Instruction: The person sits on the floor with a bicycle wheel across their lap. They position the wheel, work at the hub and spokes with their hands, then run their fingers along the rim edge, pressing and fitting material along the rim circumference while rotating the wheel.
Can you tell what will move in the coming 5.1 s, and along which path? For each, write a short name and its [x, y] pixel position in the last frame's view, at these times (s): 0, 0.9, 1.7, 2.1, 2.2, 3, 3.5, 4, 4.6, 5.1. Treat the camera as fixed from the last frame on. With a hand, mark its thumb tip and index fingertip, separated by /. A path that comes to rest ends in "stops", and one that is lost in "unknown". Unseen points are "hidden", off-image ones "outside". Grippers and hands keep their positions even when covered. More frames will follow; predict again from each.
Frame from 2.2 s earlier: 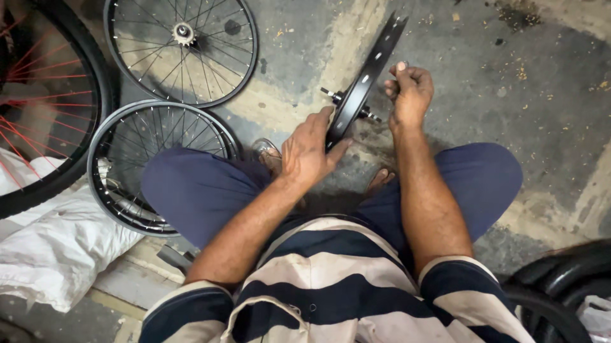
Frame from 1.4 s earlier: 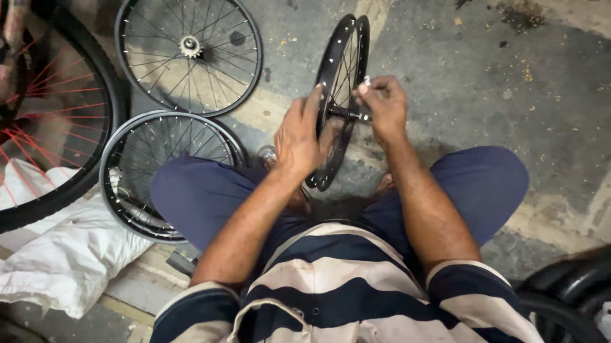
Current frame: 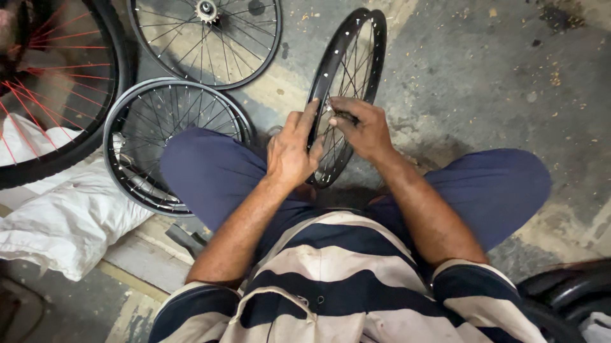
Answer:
black spoked bicycle wheel: [345, 99] [334, 106] [333, 106] [333, 106] [335, 106] [339, 107] [337, 107] [340, 108] [343, 112] [338, 106]
left hand: [321, 141]/[314, 100] [334, 161]/[307, 121] [336, 163]/[310, 124] [335, 163]/[308, 124] [336, 164]/[309, 124] [337, 166]/[311, 125] [336, 166]/[309, 125] [339, 168]/[312, 128] [354, 123]/[320, 77] [329, 146]/[311, 94]
right hand: [333, 121]/[335, 103] [349, 128]/[350, 118] [348, 129]/[350, 122] [345, 130]/[346, 120] [341, 131]/[342, 119] [339, 137]/[339, 117] [345, 134]/[352, 125] [343, 142]/[340, 115] [352, 117]/[347, 112] [345, 126]/[348, 114]

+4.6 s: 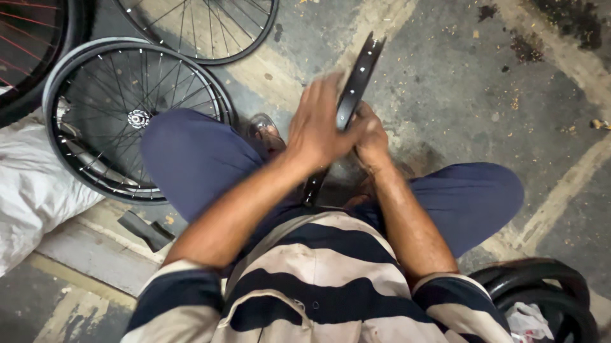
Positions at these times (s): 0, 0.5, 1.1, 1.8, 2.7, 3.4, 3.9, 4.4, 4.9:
left hand: [364, 125]/[336, 72] [332, 145]/[322, 88] [335, 152]/[310, 92] [339, 153]/[315, 91] stops
right hand: [350, 116]/[345, 110] [343, 125]/[347, 113] [338, 129]/[338, 109] [340, 128]/[344, 111] [344, 126]/[348, 109] [344, 125]/[349, 112] [346, 125]/[346, 107] [352, 124]/[354, 111] [355, 120]/[353, 111]

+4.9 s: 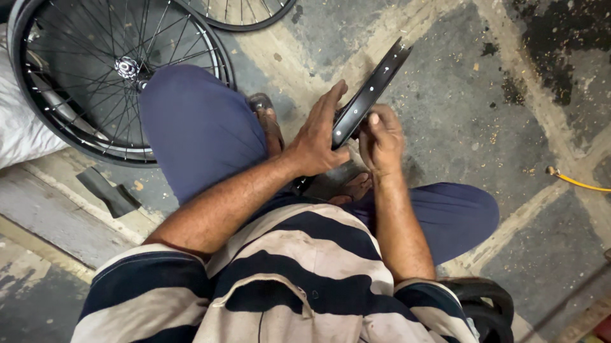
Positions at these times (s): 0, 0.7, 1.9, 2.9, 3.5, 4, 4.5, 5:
black spoked bicycle wheel: [363, 103] [365, 105] [368, 112] stops
left hand: [345, 147]/[339, 80] [347, 149]/[342, 84] [356, 155]/[334, 92] [358, 160]/[335, 95] stops
right hand: [368, 121]/[367, 112] [351, 130]/[365, 126] [348, 127]/[353, 110] [358, 131]/[364, 120] [360, 133]/[362, 118] [354, 131]/[362, 112] [361, 133]/[365, 118] [362, 129]/[367, 122]

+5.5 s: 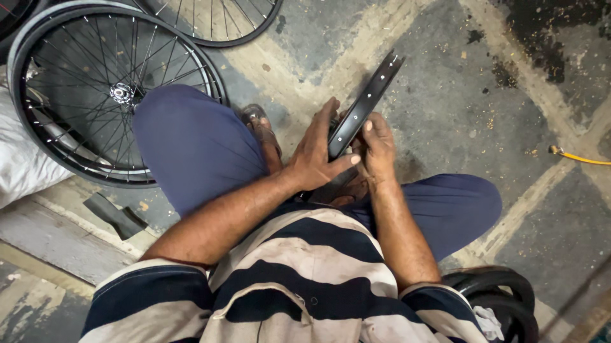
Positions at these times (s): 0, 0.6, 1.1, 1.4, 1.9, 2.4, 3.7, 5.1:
left hand: [356, 157]/[331, 99] [337, 155]/[336, 97] [334, 154]/[333, 98] [336, 156]/[336, 99] stops
right hand: [366, 126]/[358, 117] [354, 119]/[354, 109] [349, 124]/[355, 113] [355, 114]/[349, 107] [343, 127]/[348, 109] [351, 129]/[353, 113] [349, 125]/[356, 111] [349, 131]/[355, 110]

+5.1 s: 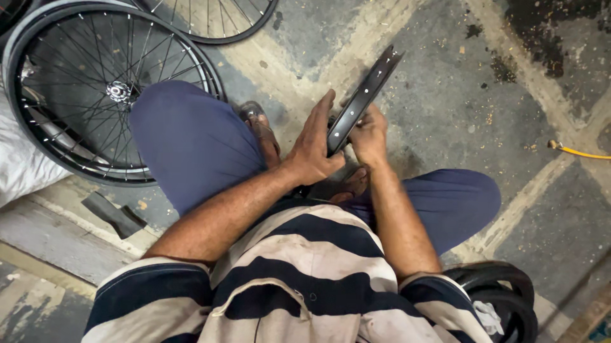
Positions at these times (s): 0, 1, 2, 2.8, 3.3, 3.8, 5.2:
left hand: [339, 153]/[326, 91] [338, 151]/[324, 91] [340, 152]/[326, 93] [333, 157]/[334, 99] [336, 158]/[335, 100] [337, 160]/[337, 98] [321, 133]/[330, 85]
right hand: [347, 127]/[353, 106] [352, 123]/[359, 111] [354, 126]/[361, 120] [355, 110]/[346, 106] [348, 128]/[354, 116] [346, 123]/[345, 113] [350, 118]/[361, 110]

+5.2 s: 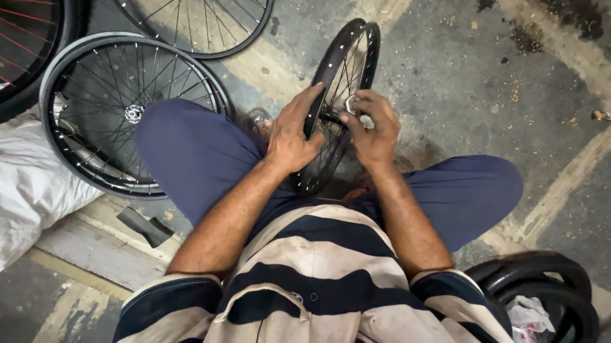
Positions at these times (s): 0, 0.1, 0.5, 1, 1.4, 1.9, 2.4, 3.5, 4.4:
left hand: [317, 132]/[319, 84] [318, 133]/[320, 85] [322, 136]/[324, 89] [333, 142]/[332, 97] [341, 145]/[323, 94] [347, 145]/[307, 92] stops
right hand: [347, 114]/[357, 105] [344, 114]/[356, 105] [345, 116]/[356, 106] [343, 110]/[340, 105] [348, 119]/[352, 108] [347, 119]/[350, 107] [345, 126]/[346, 106] [345, 125]/[347, 104] [353, 124]/[350, 109]

